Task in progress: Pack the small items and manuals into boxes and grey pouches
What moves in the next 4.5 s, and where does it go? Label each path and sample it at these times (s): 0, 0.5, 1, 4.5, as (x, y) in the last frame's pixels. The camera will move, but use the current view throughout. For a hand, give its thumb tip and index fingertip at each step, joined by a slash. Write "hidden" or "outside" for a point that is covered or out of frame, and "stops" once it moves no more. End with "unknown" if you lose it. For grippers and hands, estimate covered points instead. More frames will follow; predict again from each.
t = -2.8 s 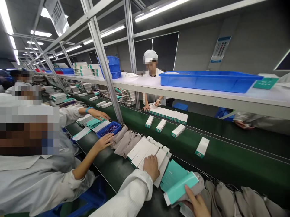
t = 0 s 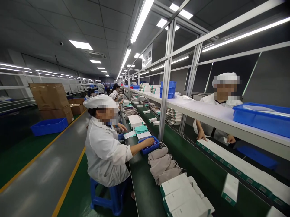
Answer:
handful of blue batteries: hidden (149, 197) outside hidden
left hand: (172, 190)/(177, 188) (154, 195)/(155, 197) outside outside

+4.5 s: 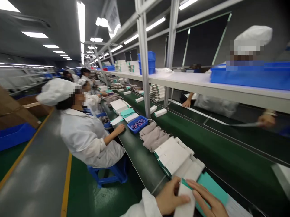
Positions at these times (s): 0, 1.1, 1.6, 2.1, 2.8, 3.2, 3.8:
white and teal carton: (185, 200) (234, 199) (199, 144) (183, 119) stops
teal user manual: (213, 188) (213, 188) (213, 188) (213, 188) (211, 190) (216, 193) (195, 177)
right hand: (191, 193)/(184, 182) (231, 214)/(227, 212) unknown

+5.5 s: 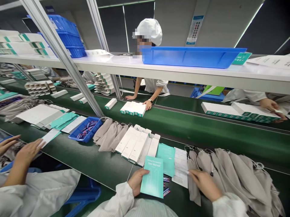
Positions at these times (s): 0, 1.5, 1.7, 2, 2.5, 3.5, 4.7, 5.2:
teal user manual: (153, 177) (157, 173) (158, 170) (156, 158) (165, 185) (169, 190) hidden hidden
white printed leaflet: (181, 168) (146, 175) (146, 172) (152, 158) (149, 188) (150, 186) hidden hidden
grey drawstring pouch: (206, 166) (217, 169) (208, 178) (189, 199) (176, 189) (163, 180) hidden hidden
left hand: (151, 171)/(153, 168) (149, 166)/(151, 164) (148, 164)/(151, 161) (154, 159)/(158, 153) (159, 173)/(164, 169) (162, 183)/(167, 167) (145, 152)/(144, 142) (155, 157)/(150, 141)
right hand: (192, 173)/(187, 175) (211, 158)/(217, 152) unknown

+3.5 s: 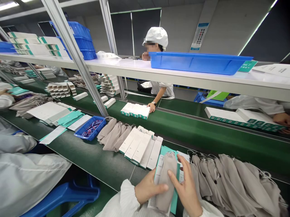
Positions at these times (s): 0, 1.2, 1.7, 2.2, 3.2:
white and teal carton: (155, 153) (155, 153) (156, 147) (157, 168) (160, 168)
teal user manual: (173, 190) hidden hidden (180, 173) (171, 173)
grey drawstring pouch: (167, 181) hidden hidden (191, 159) (175, 156)
left hand: (167, 183)/(170, 168) (148, 152)/(147, 143) (158, 159)/(153, 143) (158, 171)/(153, 164) (155, 186)/(156, 165)

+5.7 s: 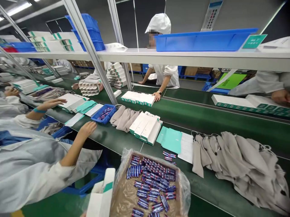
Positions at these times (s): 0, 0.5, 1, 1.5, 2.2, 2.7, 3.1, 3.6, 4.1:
white and teal carton: hidden (122, 208) (122, 200) (123, 197) (123, 195) (124, 196) (125, 195) (128, 195) (127, 196)
cardboard tray of batteries: (150, 187) outside (152, 189) stops
right hand: (166, 187)/(162, 188) (173, 199)/(171, 203) (176, 164)/(167, 160) (175, 163)/(169, 162) (181, 164)/(178, 166) (179, 158)/(174, 155) (182, 156)/(179, 157) (182, 155)/(179, 157) (185, 157)/(180, 157)

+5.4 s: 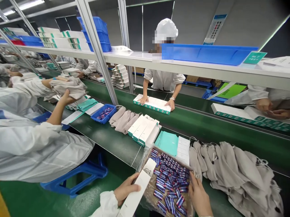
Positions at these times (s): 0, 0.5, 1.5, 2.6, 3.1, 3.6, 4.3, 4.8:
white and teal carton: (137, 189) (143, 178) (163, 160) (156, 159) (157, 157) (153, 158) (156, 159) (156, 164)
cardboard tray of batteries: (169, 183) (172, 172) (172, 167) stops
blue battery pack: hidden hidden hidden hidden (158, 156) (154, 150) hidden hidden
left hand: (141, 190)/(146, 177) (149, 173)/(149, 164) (168, 169)/(165, 153) (157, 168)/(158, 154) (157, 169)/(158, 152) (155, 162)/(151, 145) (158, 163)/(159, 154) (162, 158)/(158, 146)
right hand: (192, 182)/(189, 172) (192, 168)/(190, 161) (180, 162)/(172, 154) (188, 163)/(182, 161) (159, 157)/(158, 157) (159, 160)/(155, 153) (163, 145)/(156, 145) (162, 142)/(158, 138)

